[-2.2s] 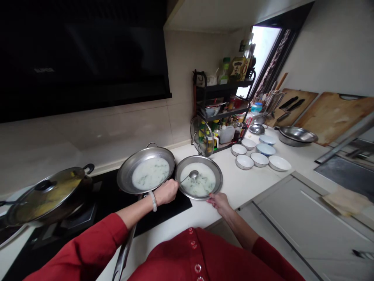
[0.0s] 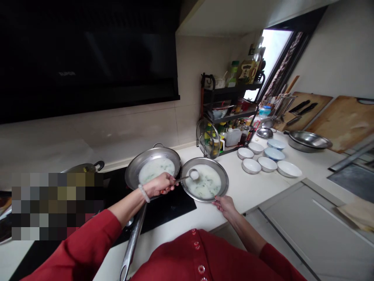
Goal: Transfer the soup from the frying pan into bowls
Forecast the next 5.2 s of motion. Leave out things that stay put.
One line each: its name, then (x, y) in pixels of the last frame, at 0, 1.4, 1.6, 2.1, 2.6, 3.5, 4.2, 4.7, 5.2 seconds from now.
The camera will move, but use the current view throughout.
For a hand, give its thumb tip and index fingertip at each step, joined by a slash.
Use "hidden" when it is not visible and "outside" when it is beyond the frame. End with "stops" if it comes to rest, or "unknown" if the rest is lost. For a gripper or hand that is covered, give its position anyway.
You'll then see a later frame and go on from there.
small steel ladle: hidden (155, 170) (153, 171) (153, 170) (175, 164) (176, 163) (158, 176) (155, 175) (175, 179)

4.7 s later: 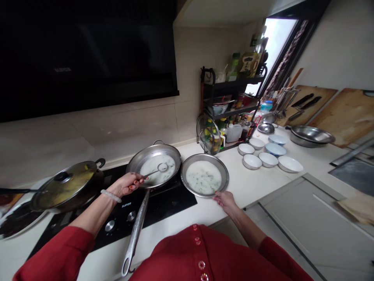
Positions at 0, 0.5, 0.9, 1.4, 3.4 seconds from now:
small steel ladle: (155, 172) (175, 175) (191, 178) (176, 162) (185, 166)

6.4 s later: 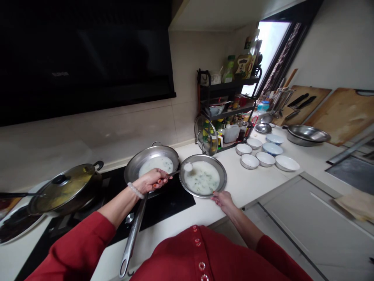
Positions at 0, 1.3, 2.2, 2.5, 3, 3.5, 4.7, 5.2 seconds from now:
small steel ladle: (181, 170) (147, 175) (154, 171) (157, 169) (182, 169) (193, 172) (161, 168) (158, 167)
left hand: (170, 178)/(171, 180) (139, 184)/(137, 186) (142, 179)/(144, 177) (143, 177)/(146, 175) (170, 177)/(172, 178) (182, 186)/(181, 187) (153, 175)/(154, 173) (147, 175)/(150, 173)

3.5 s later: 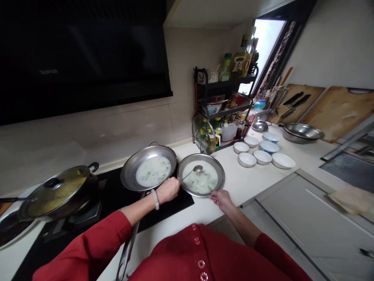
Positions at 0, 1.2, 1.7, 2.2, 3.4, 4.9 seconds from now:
small steel ladle: (191, 172) (158, 169) (155, 168) (176, 169) (147, 175) (178, 169)
left hand: (180, 186)/(179, 187) (150, 176)/(151, 174) (144, 176)/(147, 174) (165, 178)/(167, 179) (141, 185)/(138, 188) (166, 178)/(169, 180)

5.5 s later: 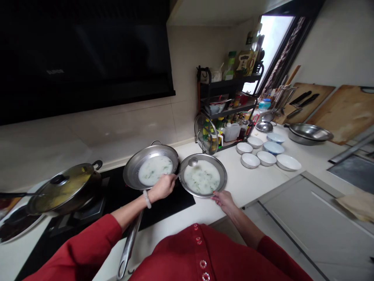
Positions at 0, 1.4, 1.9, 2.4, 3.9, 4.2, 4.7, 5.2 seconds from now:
small steel ladle: (186, 166) (156, 169) (156, 169) (175, 166) (149, 176) (154, 173) (156, 170) (174, 172)
left hand: (175, 182)/(174, 184) (146, 177)/(149, 175) (145, 178)/(148, 175) (160, 175)/(163, 174) (141, 183)/(140, 182) (141, 182)/(144, 178) (143, 179)/(147, 176) unknown

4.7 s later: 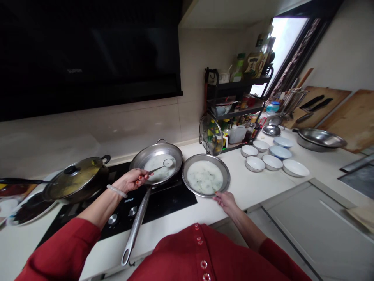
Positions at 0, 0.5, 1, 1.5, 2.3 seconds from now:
small steel ladle: (161, 167) (178, 170) (194, 173) (201, 175) (207, 178)
right hand: (213, 192)/(221, 192) (213, 192)/(222, 192) (215, 192)/(216, 205) (198, 184)/(200, 190) (210, 191)/(212, 188)

